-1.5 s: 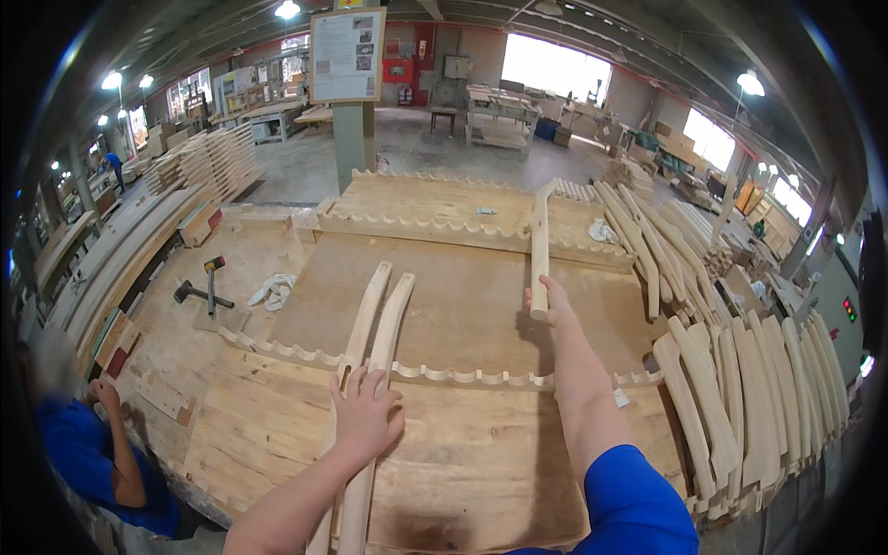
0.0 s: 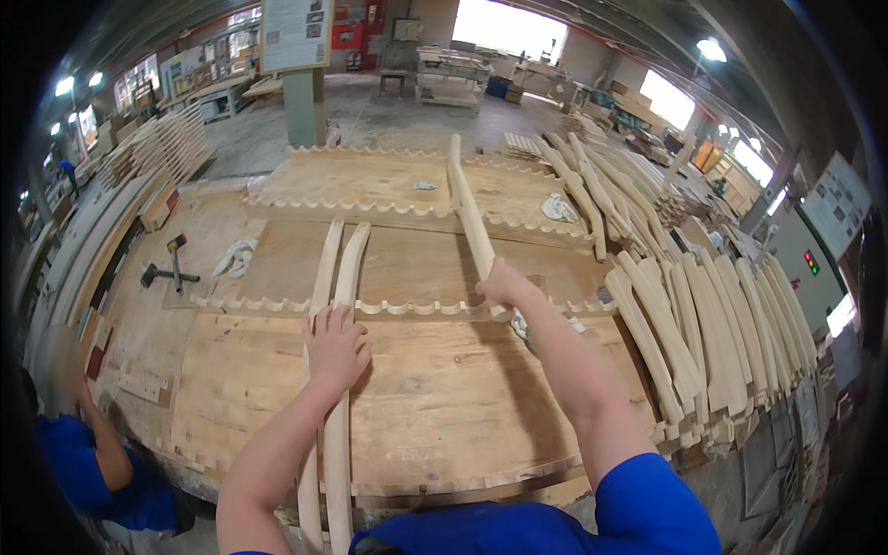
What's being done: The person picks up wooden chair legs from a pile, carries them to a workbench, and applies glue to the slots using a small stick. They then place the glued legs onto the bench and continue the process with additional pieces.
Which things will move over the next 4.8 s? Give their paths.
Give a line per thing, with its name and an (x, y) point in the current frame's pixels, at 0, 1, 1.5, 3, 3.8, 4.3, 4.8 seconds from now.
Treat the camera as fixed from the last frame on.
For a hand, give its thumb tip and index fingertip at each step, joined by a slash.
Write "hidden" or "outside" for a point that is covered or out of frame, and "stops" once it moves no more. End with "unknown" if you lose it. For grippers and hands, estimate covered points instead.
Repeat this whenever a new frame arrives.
curved slotted wooden chair leg: (472, 225) (461, 234) (461, 234) (461, 234) (461, 234) (469, 220) (552, 342)
small flat metal scraper: hidden hidden hidden hidden (501, 309) (456, 319) (586, 528)
right hand: (479, 288)/(497, 262) (498, 217)/(501, 220) (498, 220)/(505, 225) (511, 224)/(508, 218) (492, 258)/(488, 254) (440, 263)/(442, 268) (630, 466)/(567, 431)

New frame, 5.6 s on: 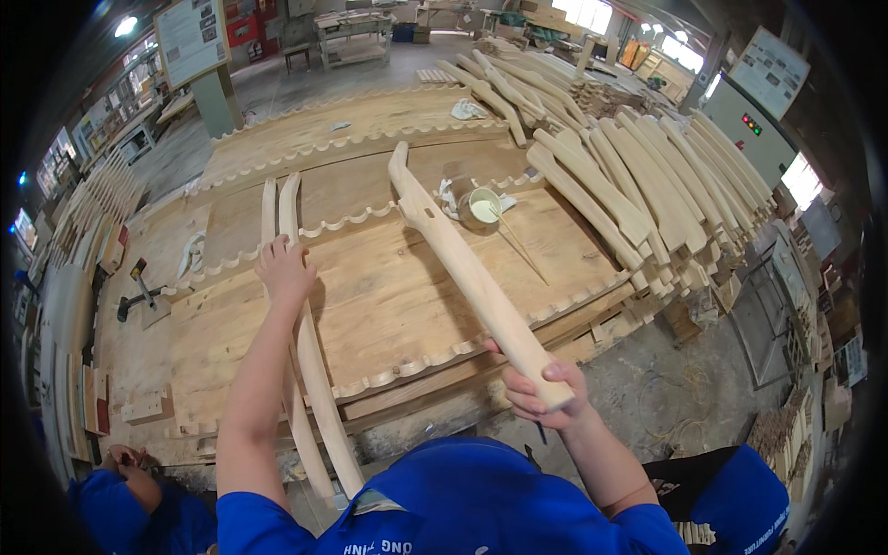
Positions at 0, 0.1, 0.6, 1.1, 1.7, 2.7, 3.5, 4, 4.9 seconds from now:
curved slotted wooden chair leg: (465, 266) (458, 254) (425, 219) (369, 245) (360, 252) (374, 309) (334, 309) (365, 314) (372, 348)
curved slotted wooden chair leg: (307, 340) (307, 340) (307, 340) (307, 340) (307, 340) (307, 340) (307, 340) (307, 340) (285, 340)
small flat metal scraper: (538, 426) (524, 410) hidden hidden (450, 372) (511, 275) (533, 282) (528, 287) (525, 273)
left hand: (309, 267)/(305, 255) (310, 268)/(306, 255) (310, 266)/(305, 253) (314, 267)/(310, 255) (310, 263)/(300, 251) (430, 468)/(393, 444) (392, 490)/(356, 471) (428, 463)/(386, 442) (354, 436)/(337, 418)
right hand: (552, 367)/(494, 345) (533, 348)/(481, 328) (475, 277)/(435, 270) (445, 313)/(400, 306) (404, 324)/(398, 335) (509, 260)/(500, 251) (542, 296)/(532, 288) (541, 293)/(533, 285) (539, 281)/(534, 272)

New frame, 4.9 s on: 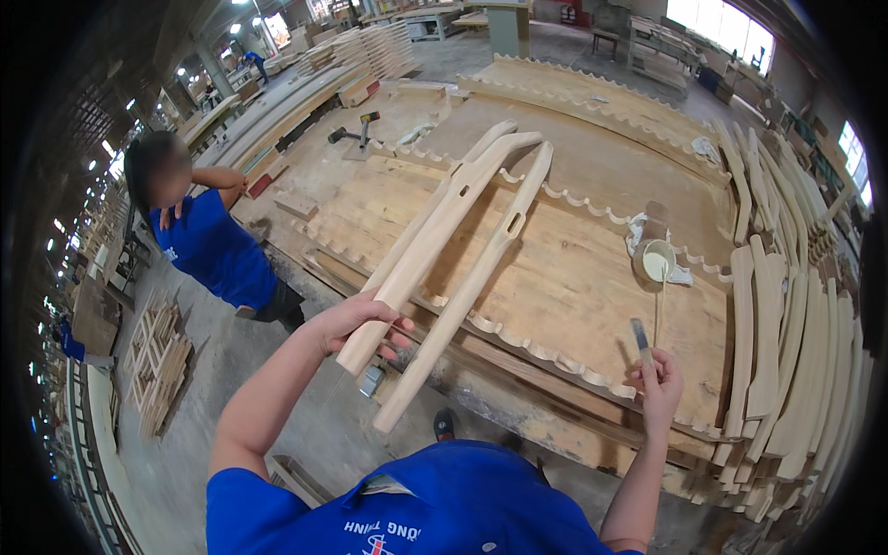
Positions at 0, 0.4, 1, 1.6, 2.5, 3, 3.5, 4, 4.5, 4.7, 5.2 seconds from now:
curved slotted wooden chair leg: (430, 239) (457, 253) (455, 257) (448, 264) (450, 275) (448, 278) (446, 274) (442, 274) (449, 230) (444, 232) (435, 242)
small flat metal scraper: (642, 344) (571, 281) (490, 223) (500, 214) (492, 218) (490, 220) (486, 222) (483, 216) (560, 269) (559, 293) (564, 333)
left hand: (395, 323)/(402, 307) (382, 386)/(381, 351) (389, 387)/(381, 350) (387, 380)/(381, 347) (399, 387)/(402, 356) (399, 388)/(402, 357) (397, 387)/(401, 357) (387, 383)/(406, 367) (357, 357)/(354, 309) (355, 359)/(354, 312) (362, 367)/(357, 333)
right hand: (647, 362)/(650, 351) (579, 296)/(578, 283) (497, 228)/(501, 227) (508, 208)/(511, 203) (501, 215)/(495, 215) (508, 217)/(496, 214) (499, 220)/(495, 218) (504, 210)/(497, 205) (575, 277)/(568, 269) (575, 302)/(569, 294) (580, 344)/(575, 336)

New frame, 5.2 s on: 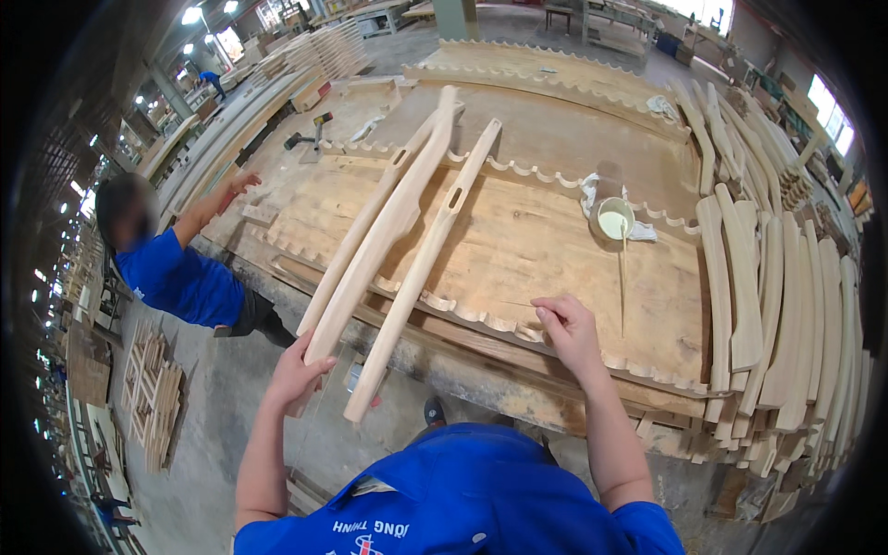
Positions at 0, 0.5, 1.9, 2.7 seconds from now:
curved slotted wooden chair leg: (422, 264) (422, 264) (448, 221) (427, 256)
curved slotted wooden chair leg: (388, 229) (371, 255) (373, 247) (373, 247)
left hand: (331, 360)/(324, 328) (308, 355)/(342, 370) (387, 388)/(384, 370) (320, 324)/(312, 315)

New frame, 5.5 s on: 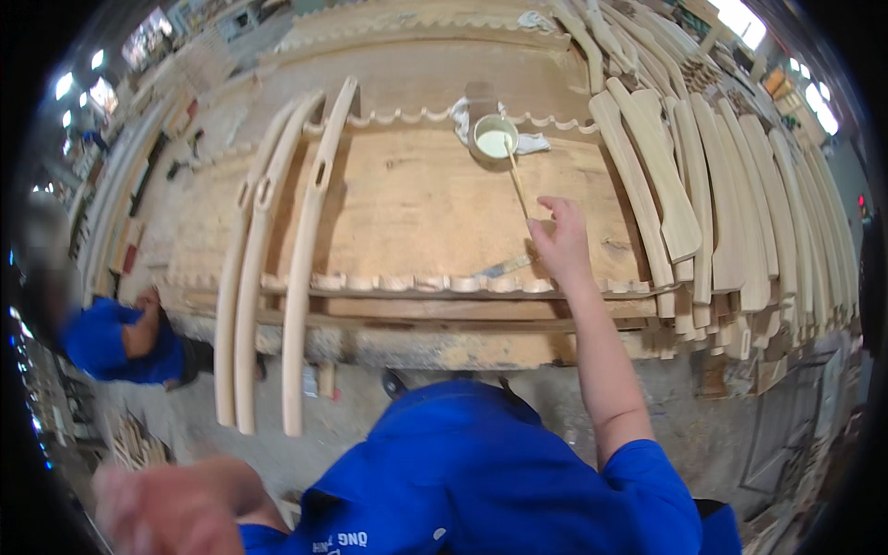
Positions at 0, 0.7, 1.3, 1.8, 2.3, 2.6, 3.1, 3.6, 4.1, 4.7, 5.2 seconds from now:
curved slotted wooden chair leg: (305, 243) (311, 239) (326, 226) (338, 240) (345, 226) (354, 208) (349, 228) (349, 229) (347, 235) stops
thin wooden glue stick: (519, 191) (537, 138) (534, 152) (533, 150) (528, 155) (532, 155) (466, 162) (391, 177) (385, 188) (392, 186) (380, 205)
left hand: (183, 552)/(131, 525) (319, 367)/(300, 323) (329, 387)/(307, 341) (346, 394)/(331, 345) (349, 401)/(325, 359) (351, 391)/(328, 351) (338, 402)/(321, 355) stops
right hand: (534, 221)/(542, 203) (564, 131)/(565, 133) (554, 165)/(554, 166) (551, 159)/(555, 159) (543, 167)/(548, 167) (548, 165)/(548, 168) (473, 169)/(471, 178) (421, 179)/(422, 178) (420, 195)/(420, 191) (429, 194)/(427, 192) (415, 207)/(414, 206)

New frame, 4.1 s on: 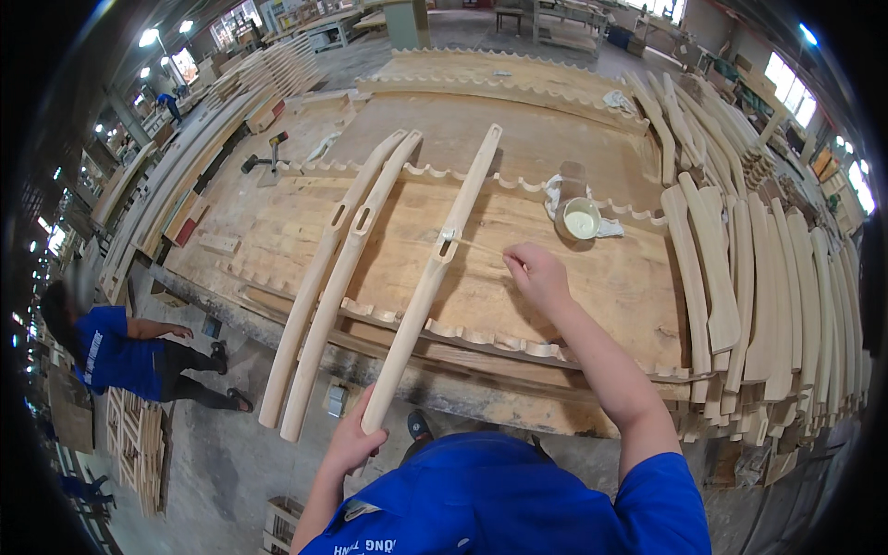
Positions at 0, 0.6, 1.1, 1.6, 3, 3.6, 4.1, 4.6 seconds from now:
thin wooden glue stick: (477, 246) (484, 246) (471, 261) (447, 237) hidden (587, 234) (591, 232) (598, 239)
left hand: (383, 435)/(374, 387) (384, 434)/(375, 386) (386, 435)/(374, 388) (400, 435)/(381, 389) (400, 425)/(381, 384) (403, 422)/(381, 385) (403, 425)/(380, 385) (410, 426)/(390, 380)
right hand: (508, 259)/(508, 255) (517, 260)/(514, 257) (504, 271)/(501, 269) (463, 224)/(468, 226) (557, 240)/(555, 244) (608, 247)/(607, 256) (604, 250)/(607, 251) (613, 250)/(614, 254)

